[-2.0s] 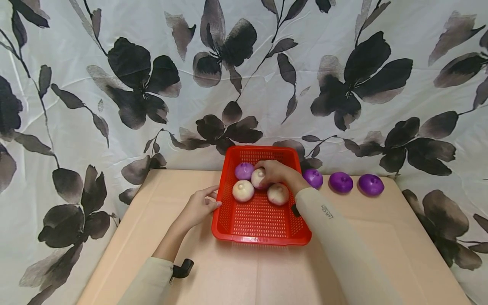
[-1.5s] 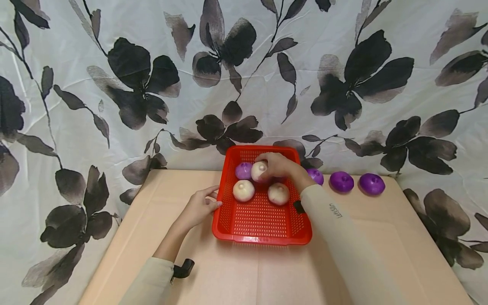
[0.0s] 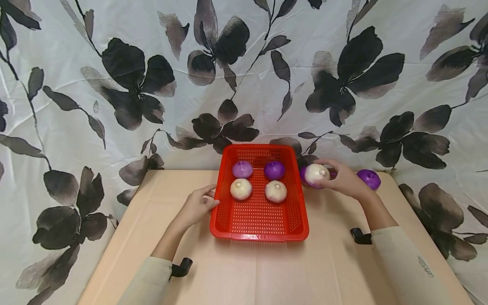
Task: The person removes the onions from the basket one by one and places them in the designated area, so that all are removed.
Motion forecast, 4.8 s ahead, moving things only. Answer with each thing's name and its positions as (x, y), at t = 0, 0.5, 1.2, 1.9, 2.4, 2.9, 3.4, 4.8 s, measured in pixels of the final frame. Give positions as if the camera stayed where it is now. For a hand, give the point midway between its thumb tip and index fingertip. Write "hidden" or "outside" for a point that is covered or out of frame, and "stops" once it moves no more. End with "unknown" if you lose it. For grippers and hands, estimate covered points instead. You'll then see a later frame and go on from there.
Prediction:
white onion: (317, 175) (316, 196) (315, 200) stops
right hand: (314, 174) (312, 193) (311, 197) (311, 198) (312, 197) (315, 188) (296, 175) (264, 194)

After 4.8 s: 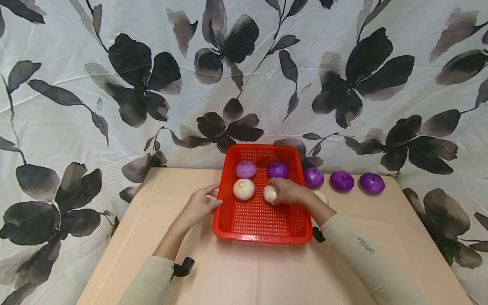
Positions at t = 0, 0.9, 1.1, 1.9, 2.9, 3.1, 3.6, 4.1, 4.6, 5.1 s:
white onion: (272, 193) (269, 195) (268, 193) (301, 179) (351, 204) stops
right hand: (268, 195) (262, 197) (261, 194) (294, 179) (348, 201) (349, 203) (346, 203) (347, 202) (348, 202) (357, 193)

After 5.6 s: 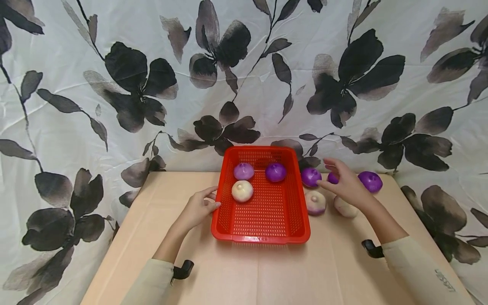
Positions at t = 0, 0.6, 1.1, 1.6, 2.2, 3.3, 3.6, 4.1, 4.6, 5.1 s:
white onion: (242, 191) (242, 191) (242, 191) (242, 191) (241, 193) (243, 194) (248, 185) (268, 173) (299, 175) (343, 187)
right hand: (321, 171) (278, 163) (252, 175) (242, 185) (239, 192) (237, 196) (242, 187) (262, 174) (295, 173) (342, 186)

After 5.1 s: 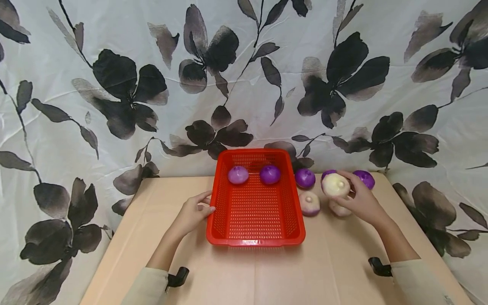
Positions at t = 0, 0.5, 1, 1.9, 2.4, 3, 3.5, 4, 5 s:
white onion: (335, 186) (368, 198) (372, 204) (370, 202) stops
right hand: (335, 186) (367, 195) (374, 201) (375, 199) (375, 198) (376, 198) (377, 198) (366, 172) (279, 141)

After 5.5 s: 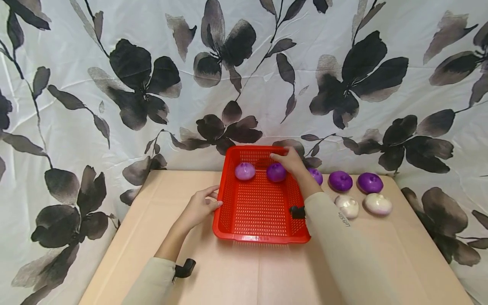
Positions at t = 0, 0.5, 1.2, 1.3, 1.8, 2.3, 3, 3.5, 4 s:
dark purple onion: (276, 173) (274, 173) (268, 173) (268, 173) (267, 172) (274, 164) (285, 143) (296, 150) (316, 172)
right hand: (277, 150) (274, 161) (267, 170) (266, 170) (265, 170) (272, 161) (283, 139) (296, 147) (315, 170)

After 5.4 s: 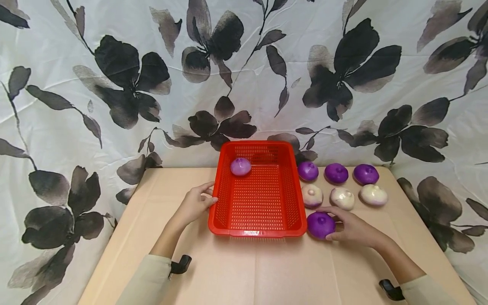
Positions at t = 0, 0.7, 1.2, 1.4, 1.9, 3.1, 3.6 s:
right hand: (321, 225) (319, 226) (318, 224) (318, 224) (322, 215) (262, 154) (247, 154)

